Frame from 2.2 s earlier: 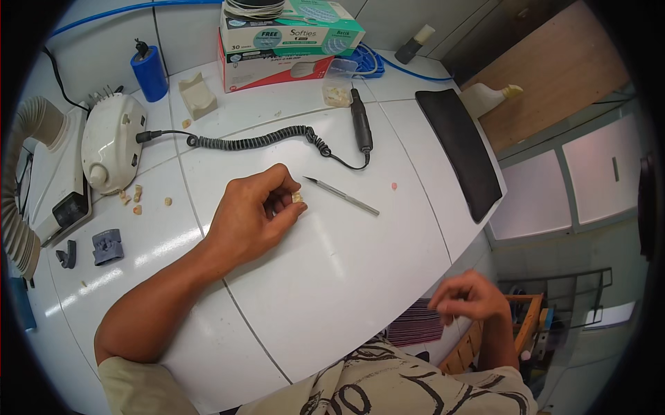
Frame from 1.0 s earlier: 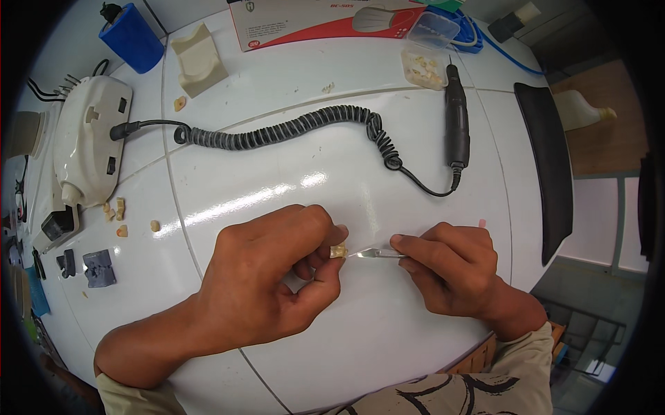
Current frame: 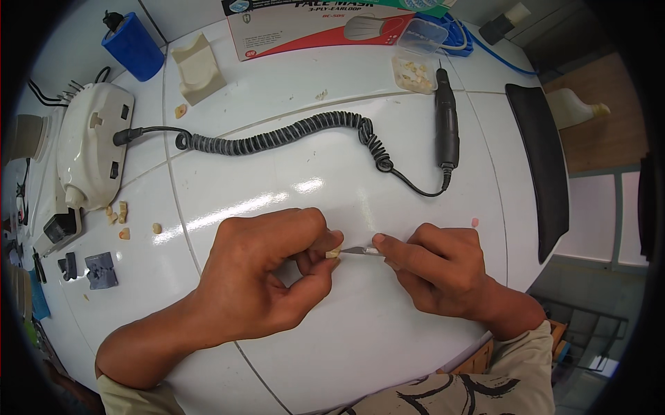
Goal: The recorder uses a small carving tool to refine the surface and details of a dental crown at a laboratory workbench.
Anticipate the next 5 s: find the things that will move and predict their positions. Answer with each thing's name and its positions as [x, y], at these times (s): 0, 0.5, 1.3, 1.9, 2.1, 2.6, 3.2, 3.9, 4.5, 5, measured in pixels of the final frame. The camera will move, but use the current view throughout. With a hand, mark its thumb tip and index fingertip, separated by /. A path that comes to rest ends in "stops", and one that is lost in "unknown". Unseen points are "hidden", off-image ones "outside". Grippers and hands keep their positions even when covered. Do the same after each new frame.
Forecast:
small ivory dental crown: [332, 253] [332, 255] [335, 245] [337, 248] [337, 255] [335, 267] stops
silver carving knife: [371, 251] [368, 255] [418, 236] [394, 271] [403, 253] [383, 268] stops
left hand: [323, 266]/[326, 252] [321, 266]/[324, 253] [326, 262]/[322, 243] [334, 258]/[329, 244] [334, 265]/[325, 254] [331, 276]/[321, 268] [330, 275]/[322, 268] [330, 275]/[319, 269] [329, 274]/[319, 269] [329, 275]/[322, 264]
right hand: [396, 261]/[376, 239] [403, 263]/[377, 243] [416, 252]/[390, 217] [409, 261]/[349, 246] [408, 271]/[387, 237] [400, 271]/[392, 260] stops

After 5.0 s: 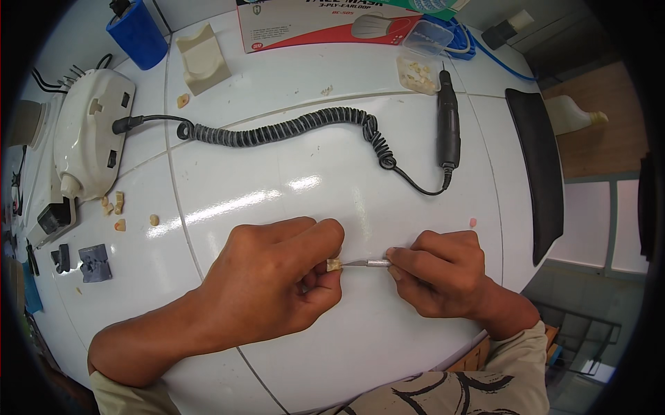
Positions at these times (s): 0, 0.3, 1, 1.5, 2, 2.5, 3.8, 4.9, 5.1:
silver carving knife: [379, 264] [379, 262] [379, 265] [380, 262] [378, 261] [379, 255] [381, 261] [398, 253] [382, 260]
left hand: [329, 271]/[323, 260] [327, 270]/[323, 260] [322, 269]/[318, 264] [324, 271]/[322, 260] [325, 271]/[321, 260] [338, 270]/[335, 249] [331, 267]/[325, 258] stops

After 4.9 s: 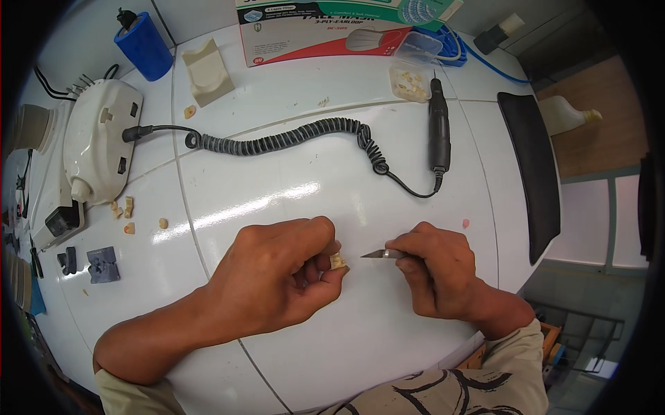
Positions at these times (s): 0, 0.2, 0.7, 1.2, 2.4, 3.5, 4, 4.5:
silver carving knife: [393, 253] [378, 261] [373, 263] [369, 261] [367, 262] [375, 265] [373, 270] [369, 268]
left hand: [335, 271]/[325, 258] [336, 272]/[325, 260] [334, 272]/[325, 262] [334, 271]/[324, 264] [333, 273]/[324, 265] [335, 278]/[324, 272] [332, 283]/[319, 274] [336, 283]/[313, 275]
right hand: [390, 258]/[387, 246] [381, 263]/[385, 256] [371, 267]/[386, 261] [374, 267]/[382, 263] [373, 266]/[382, 265] [370, 270]/[388, 263] [366, 278]/[385, 265] [366, 275]/[382, 265]

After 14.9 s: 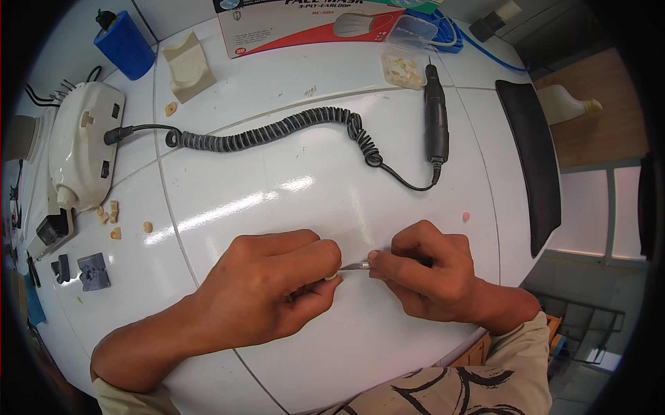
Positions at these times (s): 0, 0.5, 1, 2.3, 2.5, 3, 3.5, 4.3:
small ivory dental crown: [331, 276] [333, 272] hidden [325, 251] stops
silver carving knife: [365, 266] [369, 264] [360, 250] [364, 251] [374, 244] [365, 252] [364, 252] [370, 251]
left hand: [325, 282]/[320, 276] [325, 280]/[321, 271] [320, 261]/[321, 246] [318, 256]/[315, 245] stops
right hand: [375, 271]/[372, 260] [377, 269]/[377, 259] [385, 257]/[372, 244] [385, 257]/[374, 241] [390, 253]/[378, 237] [385, 260]/[372, 244] stops

